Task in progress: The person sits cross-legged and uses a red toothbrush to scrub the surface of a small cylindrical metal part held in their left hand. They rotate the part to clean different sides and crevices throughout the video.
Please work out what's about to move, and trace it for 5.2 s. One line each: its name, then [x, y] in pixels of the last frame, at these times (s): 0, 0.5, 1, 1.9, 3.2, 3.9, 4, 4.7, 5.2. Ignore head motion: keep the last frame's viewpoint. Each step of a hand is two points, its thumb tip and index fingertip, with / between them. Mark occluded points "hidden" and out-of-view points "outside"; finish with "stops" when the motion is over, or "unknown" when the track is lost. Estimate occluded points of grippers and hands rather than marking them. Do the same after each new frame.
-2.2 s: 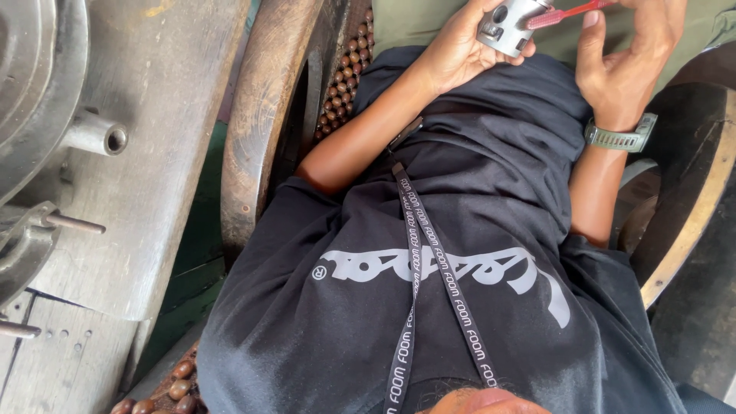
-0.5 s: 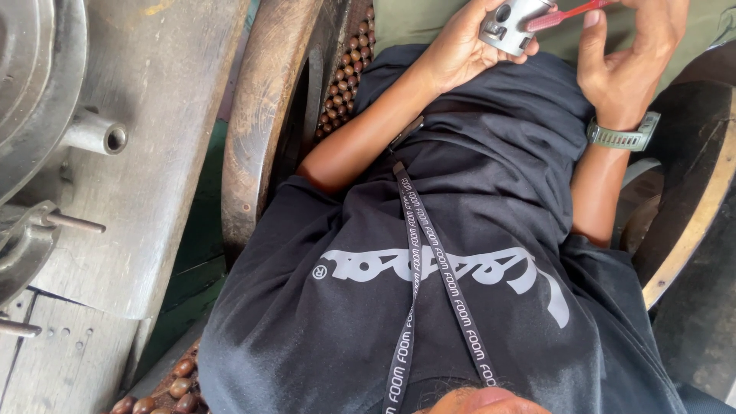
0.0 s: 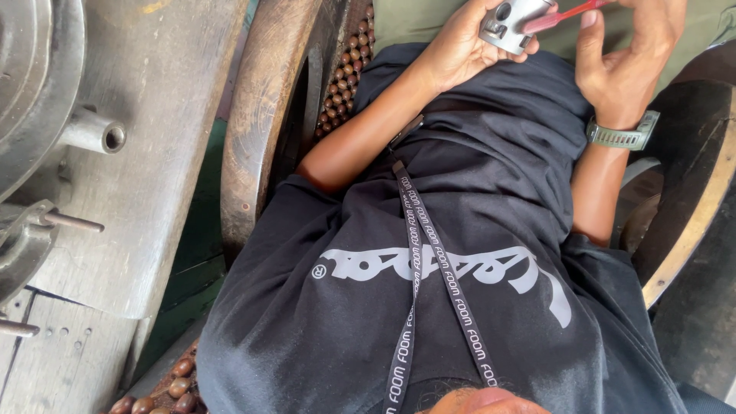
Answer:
right hand: [593, 10]/[604, 2] [593, 10]/[602, 7] [592, 10]/[605, 6] [597, 7]/[605, 5] [606, 7]/outside [595, 6]/[603, 4] [602, 3]/outside [587, 8]/[590, 4] [597, 7]/[601, 2]

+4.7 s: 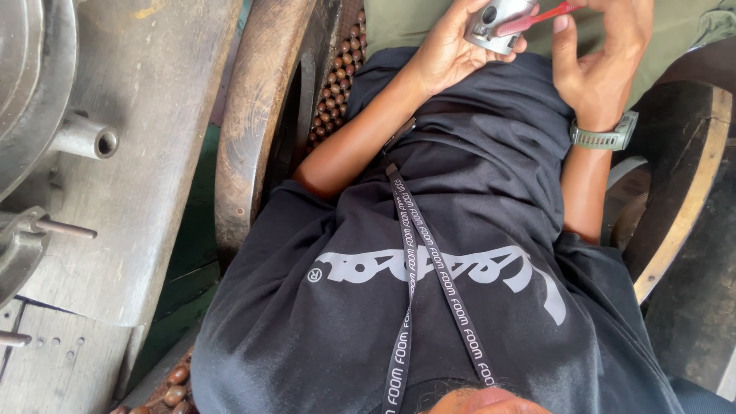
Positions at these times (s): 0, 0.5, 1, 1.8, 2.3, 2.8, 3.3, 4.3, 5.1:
red toothbrush: [557, 12] [567, 7] [573, 6] [584, 3] [591, 3] outside [596, 2] [588, 6] [590, 3]
left hand: outside/[533, 7] outside/[529, 13] outside/[529, 1] outside outside outside outside stops
right hand: [566, 12]/[568, 9] [575, 11]/[579, 7] [579, 10]/[584, 4] [591, 6]/outside [597, 5]/outside [603, 2]/outside [594, 5]/outside [585, 11]/outside [589, 8]/outside

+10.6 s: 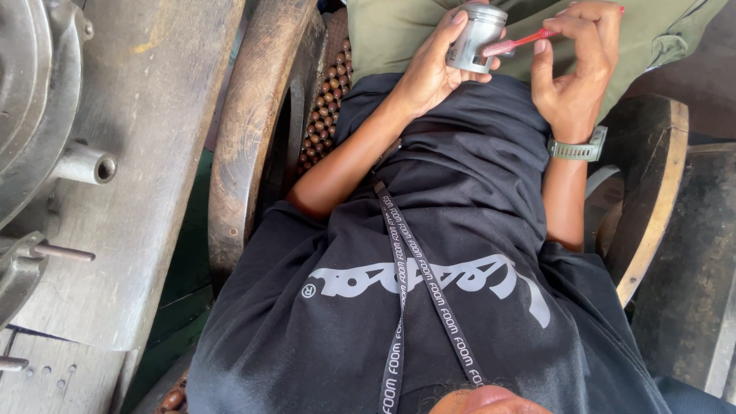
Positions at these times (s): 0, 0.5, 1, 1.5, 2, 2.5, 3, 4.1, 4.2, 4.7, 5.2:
left hand: [464, 14]/[490, 9] [466, 19]/[489, 8] [471, 28]/[484, 5] [460, 11]/outside [469, 18]/[490, 3] [471, 20]/[494, 7] [463, 16]/[489, 12] [468, 20]/[499, 24] [465, 19]/[498, 26] [468, 22]/[491, 25] [462, 19]/[491, 21]

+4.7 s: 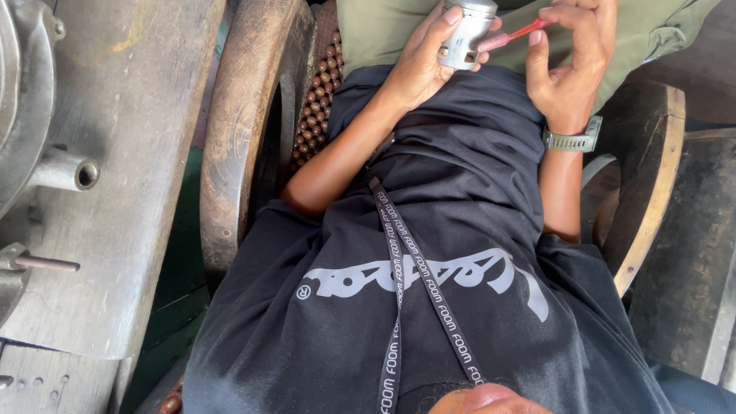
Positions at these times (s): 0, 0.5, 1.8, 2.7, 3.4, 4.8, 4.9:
left hand: [460, 12]/[484, 13] [453, 9]/[483, 10] [454, 14]/[479, 9] [454, 17]/outside [455, 20]/[479, 4] stops

